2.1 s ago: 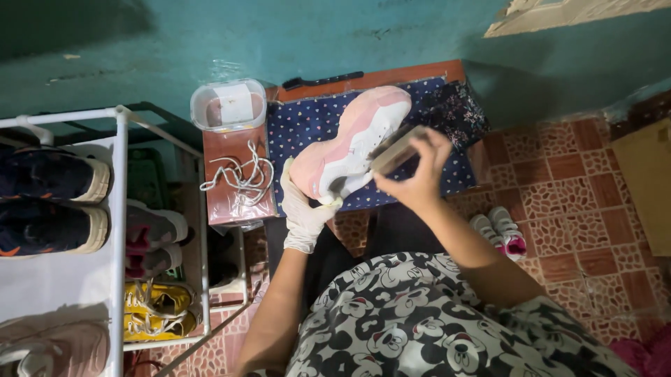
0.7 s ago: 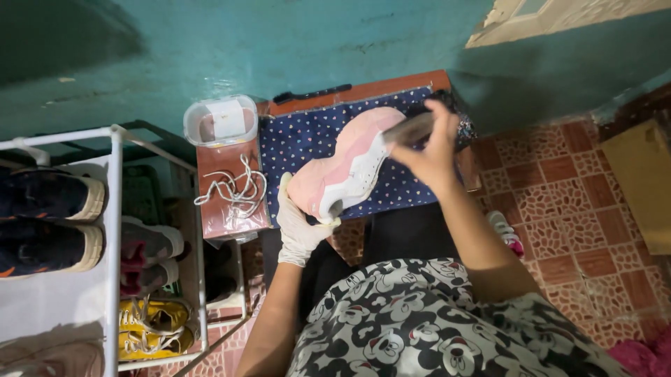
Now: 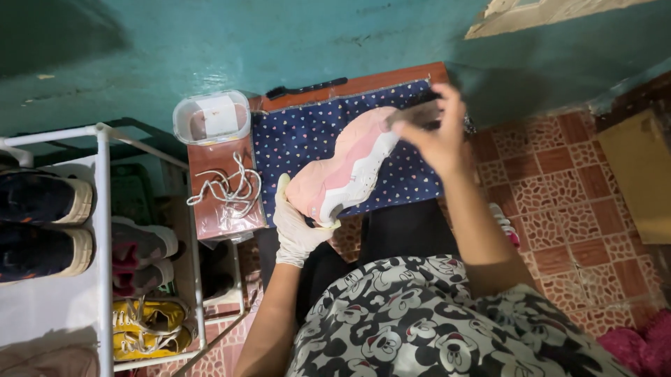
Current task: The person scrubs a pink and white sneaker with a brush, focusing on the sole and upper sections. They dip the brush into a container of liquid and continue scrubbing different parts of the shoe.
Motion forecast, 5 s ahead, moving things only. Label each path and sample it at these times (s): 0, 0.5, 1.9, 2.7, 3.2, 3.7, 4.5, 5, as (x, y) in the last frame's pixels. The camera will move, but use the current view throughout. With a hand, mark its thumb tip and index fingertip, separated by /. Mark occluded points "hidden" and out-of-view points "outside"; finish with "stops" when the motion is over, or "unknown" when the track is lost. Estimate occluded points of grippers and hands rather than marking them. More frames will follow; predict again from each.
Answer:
pink and white sneaker: (345, 168) (346, 166) (345, 164) (343, 162) (340, 158) (338, 158) (332, 149) (347, 170)
wooden scrub brush: (415, 115) (413, 125) (370, 176) (393, 149) (373, 174) (376, 165) (415, 121) (443, 134)
left hand: (334, 225)/(284, 178) (336, 225)/(285, 177) (337, 227)/(285, 177) (341, 229)/(278, 175) (337, 219)/(276, 175) (337, 221)/(277, 175) (323, 200)/(269, 168) (338, 228)/(285, 182)
right hand: (394, 125)/(436, 85) (390, 145)/(428, 103) (358, 204)/(376, 159) (377, 170)/(409, 127) (357, 194)/(381, 151) (358, 188)/(386, 148) (389, 131)/(438, 95) (429, 136)/(481, 114)

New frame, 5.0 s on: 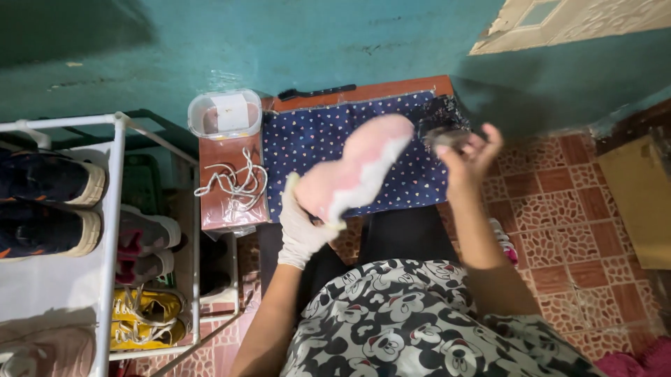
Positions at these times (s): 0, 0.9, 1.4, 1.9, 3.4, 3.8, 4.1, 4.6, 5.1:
pink and white sneaker: (354, 170) (341, 156) (337, 150) (328, 152) (316, 138) (320, 136) (321, 139) (326, 133) (320, 152)
wooden scrub brush: (449, 139) (487, 145) (463, 144) (364, 114) (208, 109) (216, 110) (216, 113) (215, 104) (231, 97)
left hand: (342, 226)/(293, 177) (314, 182)/(283, 168) (316, 169)/(300, 154) (334, 172)/(315, 157) (327, 173)/(302, 149) (330, 173)/(305, 149) (332, 171)/(307, 148) (333, 172)/(310, 150) (333, 171)/(311, 151)
right hand: (436, 140)/(487, 121) (480, 143)/(525, 133) (456, 148)/(499, 131) (377, 103)/(364, 90) (189, 117)/(217, 84) (198, 118)/(226, 87) (199, 123)/(224, 88) (185, 105)/(224, 69) (207, 80)/(244, 75)

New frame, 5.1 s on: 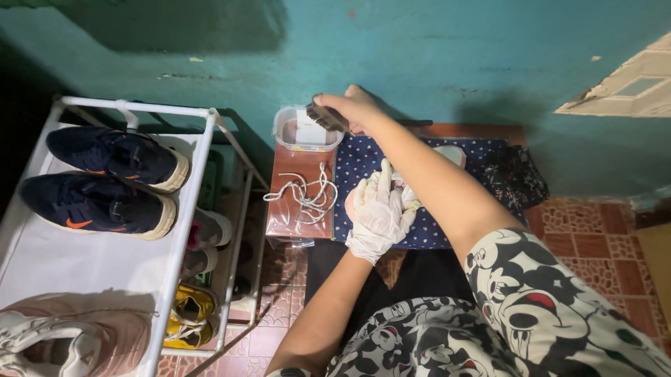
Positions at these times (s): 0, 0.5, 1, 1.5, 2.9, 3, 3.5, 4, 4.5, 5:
pink and white sneaker: (410, 187) (411, 187) (414, 185) (415, 186) (435, 201) (435, 201) (437, 203) (439, 202) (439, 202) (445, 199)
wooden scrub brush: (327, 117) (335, 118) (302, 103) (306, 80) (501, 198) (506, 206) (467, 214) (456, 211) (465, 208) (467, 218)
left hand: (416, 207)/(398, 185) (415, 207)/(398, 188) (419, 206)/(399, 191) (420, 204)/(399, 191) (416, 218)/(402, 204) (426, 216)/(407, 200) (423, 207)/(403, 198) (428, 207)/(407, 199) (432, 208)/(410, 201) (435, 209)/(409, 196)
right hand: (315, 99)/(341, 99) (324, 104)/(348, 107) (296, 123)/(311, 84) (296, 93)/(320, 65) (502, 212)/(527, 182) (530, 212)/(530, 192) (446, 237)/(474, 205) (441, 225)/(456, 198) (441, 223)/(469, 190) (451, 239)/(466, 210)

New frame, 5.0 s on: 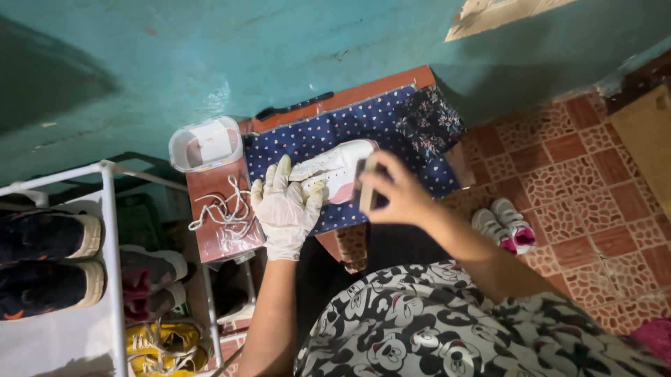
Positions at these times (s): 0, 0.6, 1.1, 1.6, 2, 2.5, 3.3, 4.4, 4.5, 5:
wooden scrub brush: (367, 184) (377, 179) (388, 171) (387, 153) (386, 166) (376, 173) (374, 169) (369, 191) (372, 182) (379, 136)
left hand: (323, 189)/(302, 184) (325, 191)/(302, 182) (321, 189)/(299, 181) (319, 190)/(298, 184) (316, 182)/(300, 183) (302, 158)/(293, 166) (298, 153)/(288, 168) stops
right hand: (364, 208)/(358, 178) (377, 201)/(368, 164) (389, 193)/(376, 157) (384, 179)/(382, 138) (378, 188)/(389, 146) (364, 199)/(384, 140) (354, 186)/(378, 143) (353, 211)/(371, 172) (355, 204)/(371, 169) (366, 149)/(387, 111)

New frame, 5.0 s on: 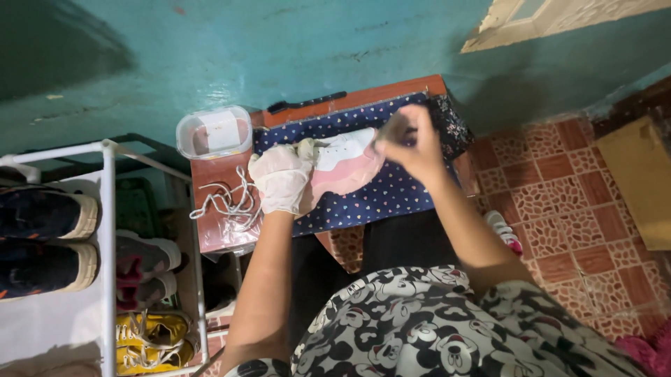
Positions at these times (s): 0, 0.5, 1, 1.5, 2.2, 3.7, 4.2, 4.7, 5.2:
pink and white sneaker: (328, 168) (327, 166) (331, 174) (330, 172) (331, 171) (334, 173) (334, 171) (334, 179) (342, 179)
wooden scrub brush: (392, 132) (384, 157) (372, 175) (398, 164) (389, 165) (396, 151) (365, 192) (390, 159) (368, 200)
left hand: (311, 147)/(294, 160) (309, 145)/(296, 159) (322, 154)/(311, 172) (316, 154)/(306, 167) (316, 153)/(310, 166) (318, 153)/(310, 166) (319, 155)/(311, 165) (328, 166)/(318, 171) (352, 198)/(332, 187)
right hand: (378, 144)/(401, 109) (364, 171)/(389, 139) (348, 195)/(372, 166) (373, 175)/(411, 148) (365, 179)/(398, 154) (375, 164)/(406, 129) (345, 209)/(362, 180) (373, 175)/(400, 140) (352, 224)/(376, 187)

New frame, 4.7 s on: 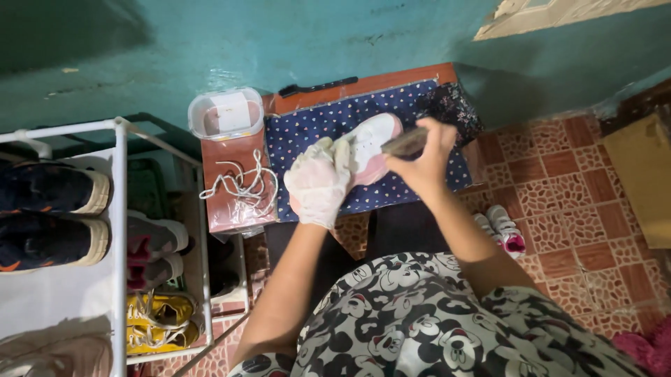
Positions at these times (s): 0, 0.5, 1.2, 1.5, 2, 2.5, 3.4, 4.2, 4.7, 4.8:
wooden scrub brush: (406, 142) (381, 184) (390, 167) (386, 164) (381, 165) (400, 143) (368, 135) (378, 122) (362, 142) (388, 120)
left hand: (344, 146)/(333, 151) (366, 179)/(345, 169) (356, 195)/(348, 173) (357, 197)/(355, 172) (358, 194)/(362, 165) (358, 197)/(364, 168) (359, 196)/(362, 174) (360, 197)/(355, 178) stops
right hand: (387, 158)/(417, 122) (363, 207)/(390, 170) (371, 180)/(401, 150) (367, 179)/(398, 139) (363, 184)/(393, 137) (380, 159)/(415, 118) (350, 153)/(368, 102) (361, 136)/(377, 91) (342, 160)/(351, 110) (369, 132)/(389, 85)

